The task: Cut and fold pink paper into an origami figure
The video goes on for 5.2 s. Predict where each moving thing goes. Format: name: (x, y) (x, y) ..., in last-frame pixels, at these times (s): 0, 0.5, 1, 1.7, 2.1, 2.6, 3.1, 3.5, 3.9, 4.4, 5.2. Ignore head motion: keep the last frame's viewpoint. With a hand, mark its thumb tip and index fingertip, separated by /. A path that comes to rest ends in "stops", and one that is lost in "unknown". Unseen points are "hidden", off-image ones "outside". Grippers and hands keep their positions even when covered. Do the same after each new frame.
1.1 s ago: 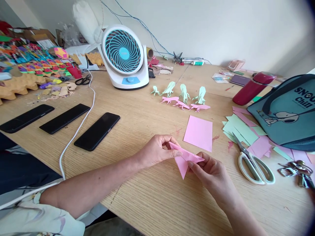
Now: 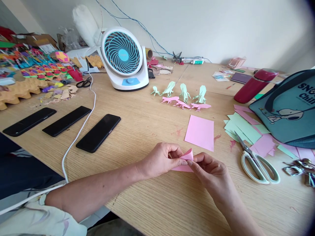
folded pink paper triangle: (186, 162) (187, 168) (188, 172) (187, 172) (188, 172) (181, 163) (181, 162) (177, 171) (188, 162) (194, 159) (195, 161)
left hand: (192, 163)/(181, 164) (194, 166)/(180, 167) (192, 169)/(178, 169) (191, 172)/(179, 170) (188, 172)/(180, 170) (190, 168)/(179, 167) (189, 165)/(179, 167) (190, 158)/(183, 161) (193, 165)/(188, 161) (189, 160)/(183, 164) (188, 157)/(181, 161)
right hand: (187, 163)/(189, 165) (191, 159)/(191, 165) (188, 163)/(189, 167) (191, 164)/(193, 164) (202, 155)/(201, 160) (184, 167)/(187, 176) (183, 169)/(188, 178) (181, 172)/(184, 181) (189, 161)/(188, 168) (193, 157)/(192, 163) (199, 154)/(201, 165)

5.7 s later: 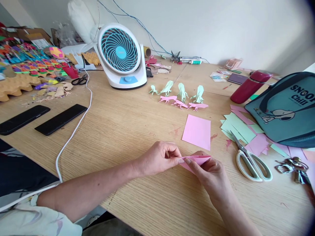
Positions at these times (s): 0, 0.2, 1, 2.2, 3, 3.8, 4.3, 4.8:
folded pink paper triangle: (194, 162) (193, 163) (176, 155) (178, 144) (181, 150) (181, 150) (182, 148) (177, 142)
left hand: (186, 160)/(179, 165) (185, 161)/(177, 165) (182, 145)/(175, 152) (186, 156)/(175, 158) (187, 158)/(177, 162) (188, 158)/(177, 164) (188, 158)/(176, 164) (184, 151)/(175, 156)
right hand: (185, 158)/(185, 163) (189, 156)/(190, 162) (185, 160)/(190, 172) (185, 160)/(190, 170) (182, 161)/(183, 166) (182, 161)/(184, 166) (181, 162)/(186, 169) (187, 161)/(189, 166)

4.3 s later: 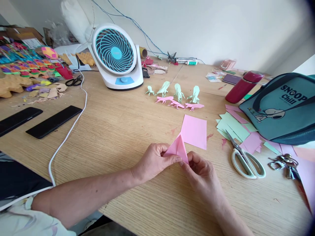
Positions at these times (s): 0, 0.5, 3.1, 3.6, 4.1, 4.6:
folded pink paper triangle: (178, 148) (174, 142) (179, 152) (179, 150) (177, 148) (182, 157)
left hand: (184, 158)/(173, 164) (180, 152)/(172, 157) (183, 164)/(171, 163) (181, 160)/(171, 162) (181, 156)/(174, 159) (182, 164)/(171, 166)

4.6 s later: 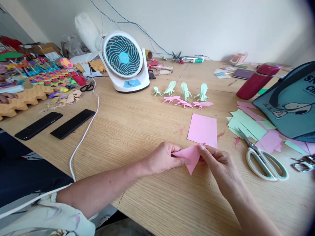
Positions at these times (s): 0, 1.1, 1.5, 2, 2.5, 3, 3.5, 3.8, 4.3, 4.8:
folded pink paper triangle: (191, 156) (179, 152) (181, 156) (183, 156) (182, 153) (182, 155) (184, 151) (186, 149) stops
left hand: (192, 163)/(181, 164) (185, 143)/(179, 148) (187, 145)/(182, 149) (184, 140)/(180, 147) (191, 156)/(186, 157) (184, 142)/(179, 147) (179, 135)/(175, 141) (179, 134)/(175, 138) (179, 135)/(176, 136) (179, 139)/(179, 138)
right hand: (197, 145)/(196, 162) (187, 160)/(187, 166) (183, 159)/(188, 167) (186, 160)/(192, 168) (186, 159)/(191, 168) (186, 160)/(194, 169) (188, 156)/(190, 162) (194, 154)/(195, 148) (194, 154)/(195, 151) (195, 154)/(194, 152)

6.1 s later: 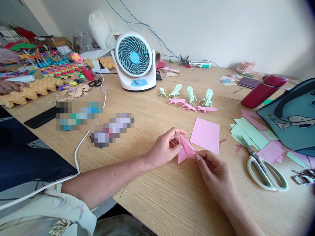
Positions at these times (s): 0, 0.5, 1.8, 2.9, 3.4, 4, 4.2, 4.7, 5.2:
folded pink paper triangle: (186, 149) (185, 149) (188, 155) (191, 163) (191, 163) (196, 166) (199, 168) (196, 166) (195, 166)
left hand: (183, 146)/(187, 136) (182, 147)/(189, 134) (193, 157)/(191, 142) (183, 160)/(192, 170) (186, 161)/(196, 167) (192, 166)/(199, 166) (192, 172)/(199, 169) (193, 190)/(202, 168) (201, 208)/(200, 163)
right hand: (196, 156)/(192, 158) (195, 155)/(192, 160) (193, 156)/(194, 149) (205, 165)/(198, 167) (204, 177)/(195, 166) (204, 184)/(203, 192) (215, 182)/(213, 186) (215, 166)/(211, 167) (209, 164)/(212, 166)

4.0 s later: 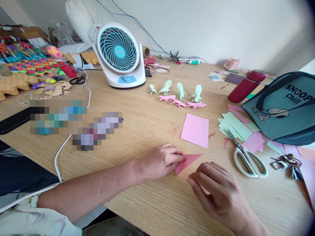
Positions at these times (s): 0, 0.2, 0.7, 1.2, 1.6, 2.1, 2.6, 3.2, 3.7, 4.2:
folded pink paper triangle: (186, 162) (188, 164) (186, 162) (185, 162) (183, 164) (182, 166) (187, 169) stops
left hand: (182, 163)/(189, 162) (183, 168)/(189, 165) (183, 186)/(192, 164) (191, 203)/(190, 159) (186, 169)/(187, 150) (181, 163)/(180, 163) (190, 171)/(187, 165) (185, 168)/(183, 170) (182, 171)/(174, 174) (183, 171)/(174, 174)
right hand: (194, 179)/(193, 187) (203, 177)/(202, 181) (204, 161)/(200, 162) (199, 159)/(201, 161) (198, 160)/(200, 167) (196, 161)/(199, 166) (188, 168)/(187, 169) (188, 163)/(188, 171) stops

